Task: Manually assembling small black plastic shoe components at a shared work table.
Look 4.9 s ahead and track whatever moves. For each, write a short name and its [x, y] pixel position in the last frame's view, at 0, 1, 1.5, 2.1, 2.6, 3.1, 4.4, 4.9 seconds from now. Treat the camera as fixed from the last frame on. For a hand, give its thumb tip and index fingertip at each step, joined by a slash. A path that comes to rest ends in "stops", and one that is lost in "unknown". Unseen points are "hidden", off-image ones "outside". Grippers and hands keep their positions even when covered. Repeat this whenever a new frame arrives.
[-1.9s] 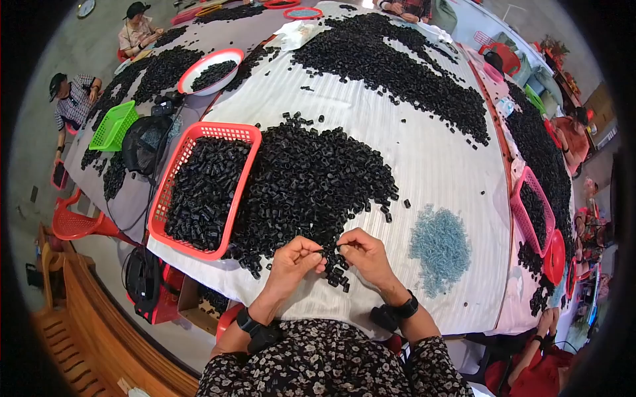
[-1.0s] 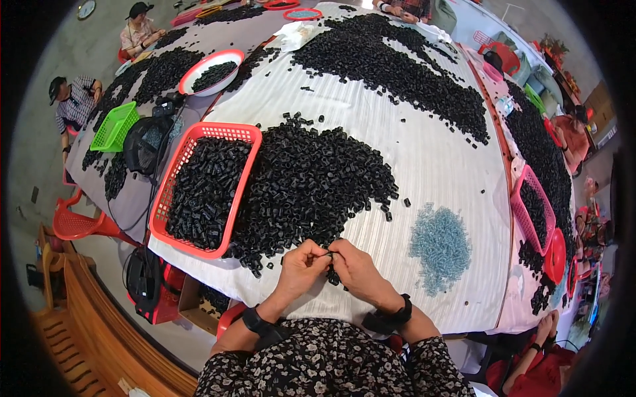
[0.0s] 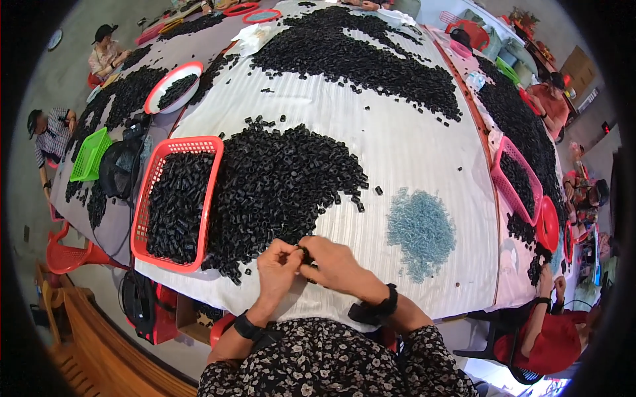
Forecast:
pile of small light blue parts: [420, 231] [417, 216] [417, 216] [411, 203] [410, 201] [410, 205] stops
left hand: [299, 250]/[297, 254] [166, 231]/[164, 227] [169, 230]/[166, 228] [167, 233]/[165, 230] [170, 232]/[167, 229] [172, 230]/[170, 228] [250, 274]/[252, 261] [249, 274]/[249, 266]
right hand: [305, 261]/[306, 246] [398, 241]/[425, 226] [397, 268]/[433, 243] [415, 231]/[444, 214] [423, 212]/[442, 203] [436, 193]/[443, 186] [396, 237]/[398, 227] [378, 229]/[381, 226]

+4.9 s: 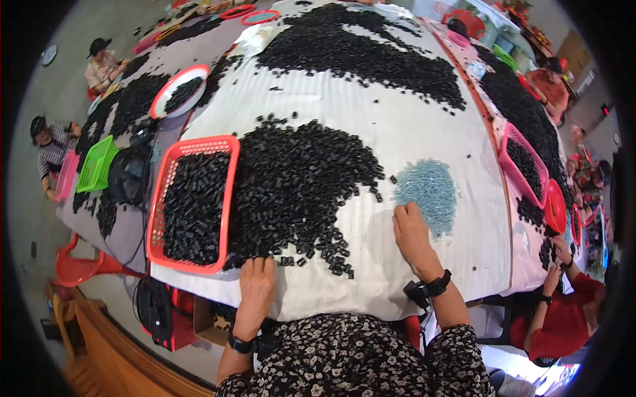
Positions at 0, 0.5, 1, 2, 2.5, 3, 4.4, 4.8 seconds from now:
small black plastic piece: hidden hidden hidden [301, 240] [307, 245] [309, 245] [308, 249] [309, 252]
small light blue part: hidden hidden [364, 207] [316, 236] [311, 242] [314, 244] [313, 247] [313, 251]
left hand: [271, 272]/[271, 264] [287, 267]/[289, 261] [295, 263]/[296, 256] [294, 238]/[296, 233] [297, 241]/[298, 240] [305, 246]/[304, 238] [304, 250]/[304, 242] [305, 255]/[304, 247]
right hand: [396, 219]/[398, 216] [398, 232]/[398, 230] [370, 210]/[369, 206] [320, 235]/[319, 230] [315, 242]/[315, 239] [319, 244]/[318, 240] [320, 246]/[316, 244] [316, 248]/[320, 247]

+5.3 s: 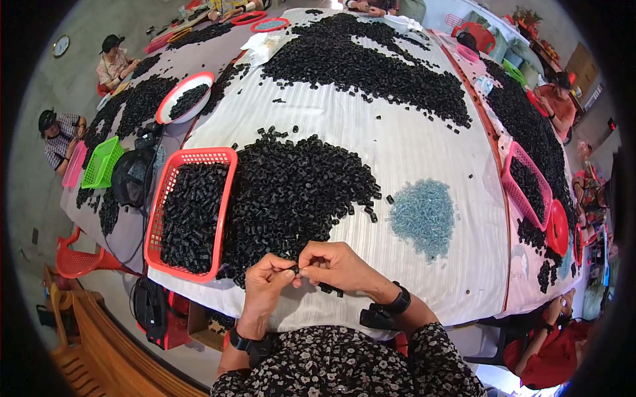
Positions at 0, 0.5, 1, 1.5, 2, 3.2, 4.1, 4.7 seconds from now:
small black plastic piece: [295, 269] [300, 276] [299, 274] [304, 285] [298, 273] [296, 265] stops
small black plastic piece: hidden hidden hidden hidden hidden [321, 239] [308, 251] [301, 260]
left hand: [293, 272]/[292, 266] [297, 276]/[298, 271] [296, 276]/[298, 270] [301, 285]/[301, 280] [292, 275]/[294, 269] [291, 267]/[292, 259] stops
right hand: [304, 270]/[310, 271] [306, 272]/[312, 272] [308, 275]/[312, 274] [311, 283]/[317, 277] [339, 224]/[340, 219] [325, 231]/[317, 234] [312, 248]/[305, 245] [305, 258]/[305, 255]

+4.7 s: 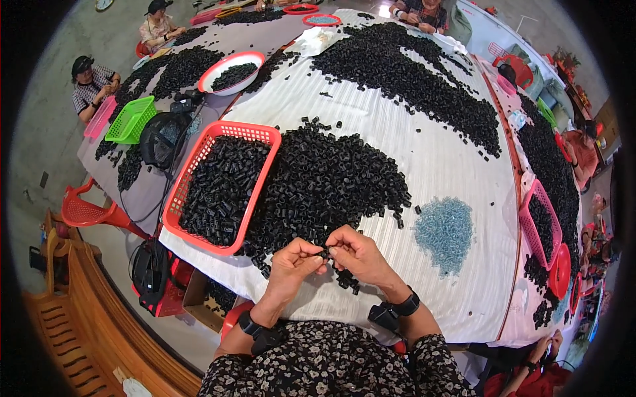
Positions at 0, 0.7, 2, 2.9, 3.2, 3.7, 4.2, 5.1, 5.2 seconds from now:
small black plastic piece: [323, 255] [322, 254] [304, 260] [319, 250] [271, 223] hidden hidden hidden hidden
small light blue part: hidden hidden hidden hidden hidden hidden [350, 229] [333, 252] [331, 256]
left hand: [319, 257]/[320, 250] [319, 258]/[319, 251] [316, 256]/[311, 261] [313, 247]/[316, 244] [273, 227]/[273, 216] [234, 221]/[224, 209] [316, 270]/[316, 265] [326, 263]/[327, 256] [328, 264]/[328, 256]
right hand: [331, 249]/[331, 246] [332, 251]/[331, 249] [319, 263]/[319, 255] [332, 259]/[333, 246] [414, 233]/[413, 230] [414, 225]/[416, 220] [354, 232]/[355, 229] [339, 254]/[338, 251] [338, 254]/[338, 252]

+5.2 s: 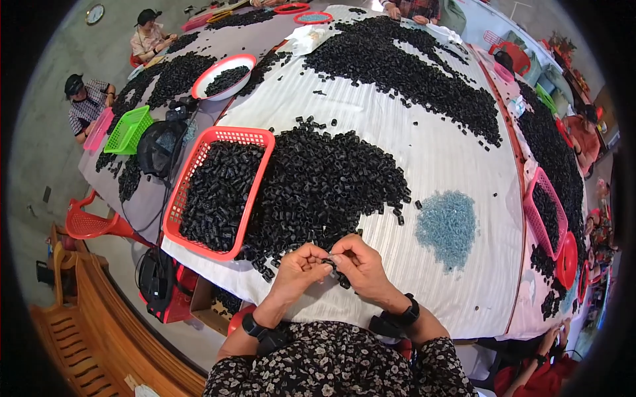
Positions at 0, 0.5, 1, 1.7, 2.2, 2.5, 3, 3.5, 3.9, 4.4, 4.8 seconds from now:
small black plastic piece: [329, 262] [324, 256] [327, 259] [328, 269] [333, 276] [329, 271] [327, 268] [326, 266] stops
left hand: [328, 265]/[327, 257] [321, 258]/[322, 251] [326, 264]/[325, 257] [324, 267]/[326, 263] [329, 276]/[331, 272] [326, 271]/[328, 267] [323, 267]/[324, 264] [322, 266]/[324, 263] [320, 264]/[322, 260] stops
right hand: [336, 255]/[336, 253] [340, 253]/[339, 250] [336, 258]/[337, 255] [334, 269]/[338, 266] [349, 250]/[350, 250] [382, 220]/[373, 214] [385, 221]/[379, 216] [372, 225]/[371, 218] [372, 221]/[372, 217] [336, 256]/[333, 252] [334, 260]/[333, 257]

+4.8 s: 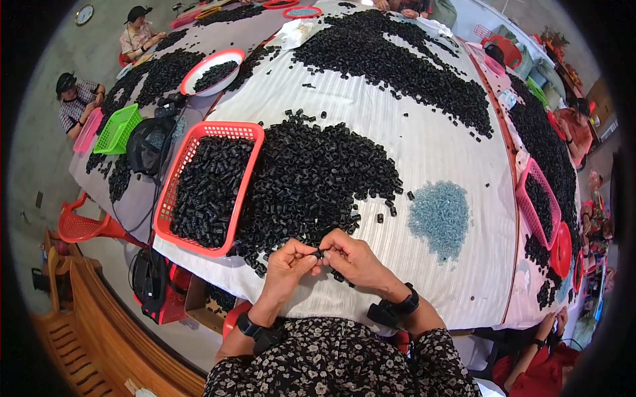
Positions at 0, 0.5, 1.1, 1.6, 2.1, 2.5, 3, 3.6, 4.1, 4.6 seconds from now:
small black plastic piece: [317, 255] [320, 259] [305, 262] [281, 248] [256, 233] [234, 219] hidden hidden hidden hidden
small light blue part: hidden hidden hidden hidden hidden hidden hidden [357, 234] [323, 239] [322, 239]
left hand: [315, 256]/[315, 252] [319, 258]/[317, 256] [317, 256]/[314, 262] [313, 252]/[311, 256] [312, 250]/[314, 247] [237, 222]/[233, 209] [226, 221]/[220, 213] [291, 262]/[294, 255] [312, 251]/[315, 239] [303, 242]/[302, 236]
right hand: [327, 253]/[326, 250] [322, 264]/[321, 251] [319, 263]/[319, 254] [319, 258]/[319, 242] [317, 258]/[318, 244] [414, 237]/[418, 235] [420, 239]/[420, 238] [362, 235]/[368, 232] [327, 237]/[325, 233] [327, 237]/[325, 234]

